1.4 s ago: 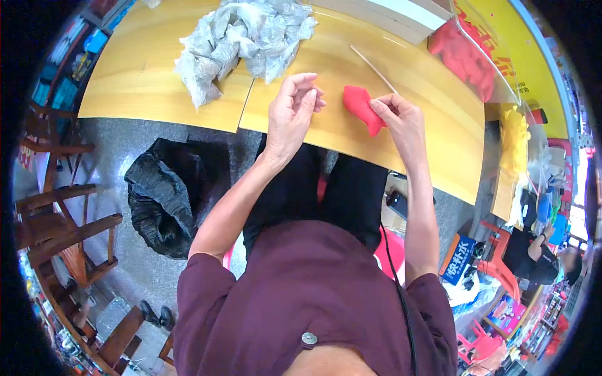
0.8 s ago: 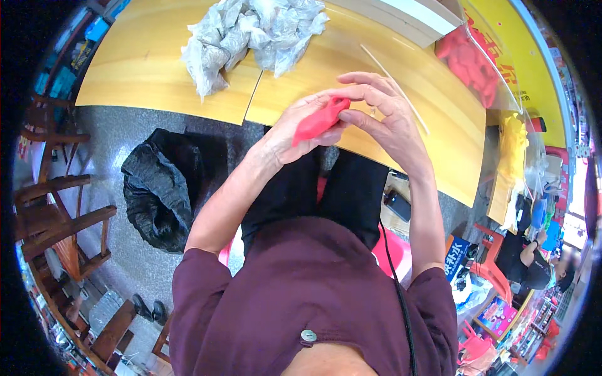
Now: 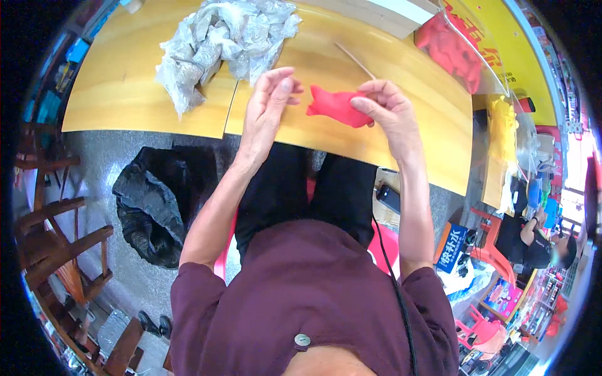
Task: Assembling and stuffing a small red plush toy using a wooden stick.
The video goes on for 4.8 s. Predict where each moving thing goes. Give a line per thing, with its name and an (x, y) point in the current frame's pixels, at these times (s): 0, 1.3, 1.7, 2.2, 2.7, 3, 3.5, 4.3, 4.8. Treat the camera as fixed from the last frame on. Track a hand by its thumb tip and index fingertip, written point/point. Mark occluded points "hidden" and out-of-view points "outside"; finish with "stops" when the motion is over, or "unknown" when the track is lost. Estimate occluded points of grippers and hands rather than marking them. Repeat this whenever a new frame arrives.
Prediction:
red fish-shaped fabric toy shell: (339, 106) (320, 106) (343, 109) (429, 72) hidden hidden hidden hidden hidden
left hand: (285, 77)/(294, 70) (275, 93)/(276, 101) (273, 89)/(275, 98) (282, 101)/(282, 109) (288, 112)/(287, 115) (293, 119)/(291, 121) (305, 121)/(302, 121) (306, 114)/(302, 118) (307, 106)/(303, 111)
right hand: (354, 100)/(359, 90) (344, 105)/(342, 110) (354, 110)/(353, 115) (448, 81)/(443, 82) (481, 55)/(479, 56) outside outside outside outside

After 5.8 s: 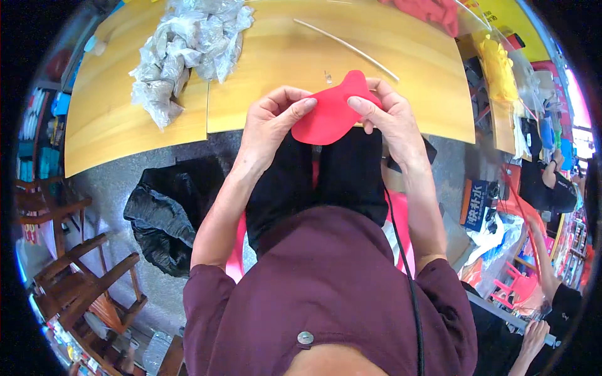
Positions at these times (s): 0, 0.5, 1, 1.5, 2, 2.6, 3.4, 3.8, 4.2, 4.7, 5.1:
red fish-shaped fabric toy shell: (331, 113) (331, 109) (335, 128) (354, 135) (357, 136) (355, 129) (346, 114) (349, 97) (359, 93) (350, 102) (350, 101)
left hand: (311, 101)/(314, 99) (302, 108)/(301, 105) (308, 123)/(308, 120) (334, 139)/(329, 138) (346, 139)/(346, 137) (358, 142)/(356, 142) (347, 131)/(338, 127) (341, 119)/(340, 116) (357, 109)/(354, 103) (343, 101)/(338, 94) (342, 102)/(342, 94)
right hand: (349, 100)/(345, 93) (337, 116)/(329, 119) (346, 142)/(342, 135) (376, 145)/(379, 138) (374, 152)/(372, 147) (368, 149)/(365, 139) (361, 122)/(357, 118) (362, 119)/(363, 114) (367, 97)/(365, 89) (354, 116)/(357, 115) (352, 113)/(357, 109)

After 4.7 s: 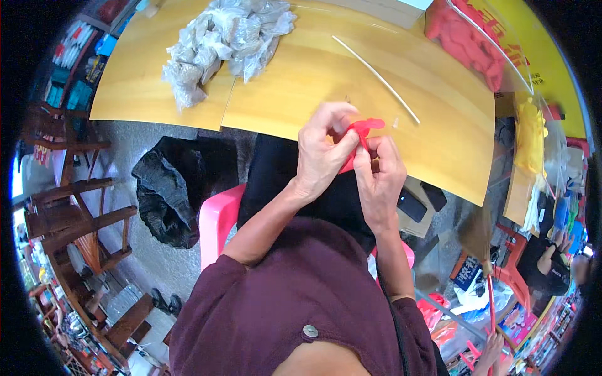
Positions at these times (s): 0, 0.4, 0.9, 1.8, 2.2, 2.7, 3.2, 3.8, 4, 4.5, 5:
red fish-shaped fabric toy shell: (360, 134) (361, 133) (363, 128) (372, 139) (371, 131) (364, 130) (374, 133) (381, 144) (379, 155) (369, 165) (369, 167)
left hand: (353, 131)/(350, 123) (352, 132)/(355, 124) (359, 137)/(354, 131) (366, 157)/(366, 156) (365, 141)/(362, 136) (367, 150)/(358, 141) (356, 136)/(360, 128) (373, 151)/(372, 144) (379, 177)/(372, 169) (359, 151)/(364, 153) (367, 173)/(373, 169)
right hand: (361, 149)/(364, 148) (359, 145)/(366, 143) (368, 131)/(372, 119) (373, 136)/(378, 125) (372, 135)/(386, 138) (371, 137)/(375, 135) (363, 148)/(373, 142) (383, 140)/(387, 132) (385, 147)/(386, 139) (388, 157)/(377, 167) (382, 147)/(363, 149)

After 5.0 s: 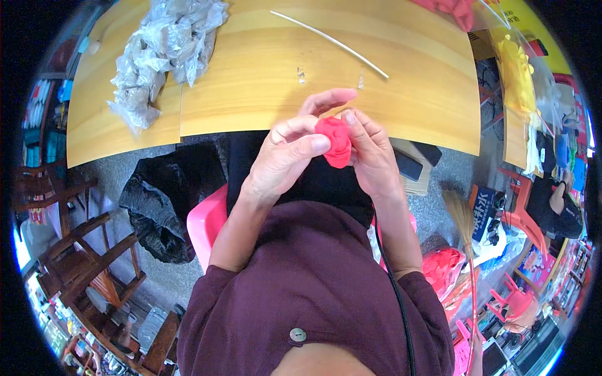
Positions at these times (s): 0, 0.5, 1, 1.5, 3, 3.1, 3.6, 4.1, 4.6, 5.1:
red fish-shaped fabric toy shell: (335, 141) (317, 130) (324, 120) (342, 130) (297, 127) (295, 121) (275, 105) (245, 104) (215, 102) (220, 108)
thin wooden stick: (332, 40) (332, 40) (332, 40) (332, 40) (332, 40) (332, 40) (332, 40) (332, 40) (289, 81) (292, 103)
left hand: (330, 149)/(338, 143) (301, 118)/(328, 115) (331, 131)/(338, 103) (348, 160)/(343, 144) (290, 97)/(293, 78) (296, 106)/(301, 90) (278, 106)/(282, 94) (221, 96)/(236, 81) (182, 97)/(200, 80) (193, 97)/(207, 83)
right hand: (346, 115)/(326, 122) (334, 131)/(332, 128) (313, 145)/(309, 147) (362, 103)/(353, 108) (321, 164)/(319, 123) (316, 149)/(315, 114) (295, 100)/(299, 99) (358, 49)/(371, 43) (347, 113)/(347, 101) (351, 128)/(349, 114)

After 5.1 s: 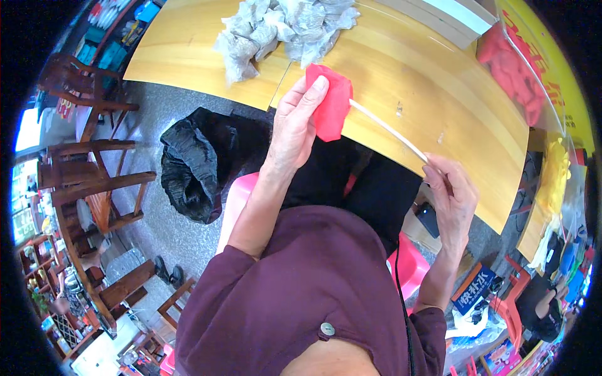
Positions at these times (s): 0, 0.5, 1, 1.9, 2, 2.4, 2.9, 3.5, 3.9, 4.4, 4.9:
red fish-shaped fabric toy shell: (331, 102) (352, 105) (348, 97) (341, 99) (342, 104) (354, 102) (355, 101) (359, 102) (356, 99) (367, 105) (357, 103)
thin wooden stick: (388, 129) (383, 139) (376, 130) (369, 132) (370, 132) (372, 134) (376, 133) (379, 132) (377, 133) (385, 139) (380, 138)
left hand: (314, 79)/(327, 73) (354, 98)/(358, 88) (345, 92)/(367, 99) (343, 96)/(340, 71) (330, 88)/(338, 73) (339, 92)/(350, 82) (342, 85)/(354, 80) (360, 94)/(363, 86) (363, 93)/(365, 85) (381, 106)/(381, 100) (368, 104)/(371, 101)
right hand: (425, 171)/(429, 159) (412, 173)/(416, 162) (390, 161)/(390, 151) (381, 164)/(375, 158) (383, 164)/(377, 158) (381, 164)/(374, 158) (385, 164)/(376, 159) (387, 163)/(379, 157) (390, 166)/(393, 161) (397, 167)/(399, 162) (390, 167)/(386, 162)

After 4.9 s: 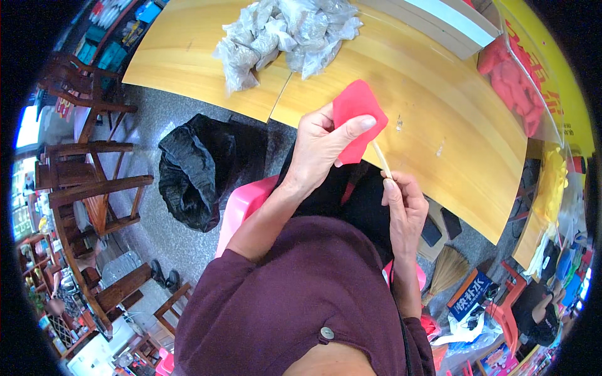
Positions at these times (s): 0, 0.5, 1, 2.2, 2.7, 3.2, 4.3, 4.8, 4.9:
thin wooden stick: (379, 151) (375, 143) (380, 139) (388, 158) (386, 160) (386, 144) (383, 152) (387, 145) (385, 145)
left hand: (369, 120)/(372, 115) (349, 104)/(360, 108) (352, 105)/(361, 96) (372, 142)/(375, 133) (372, 140)/(375, 129) (348, 97)/(359, 99) (355, 95)/(360, 91) (335, 90)/(342, 91) (331, 90)/(340, 91)
right hand: (389, 182)/(385, 176) (382, 175)/(374, 170) (392, 173)/(391, 166) (391, 177)/(387, 169) (390, 178)/(377, 174) (392, 177)/(390, 170) (388, 170)/(377, 164) (394, 170)/(390, 165) (392, 174)/(384, 168)

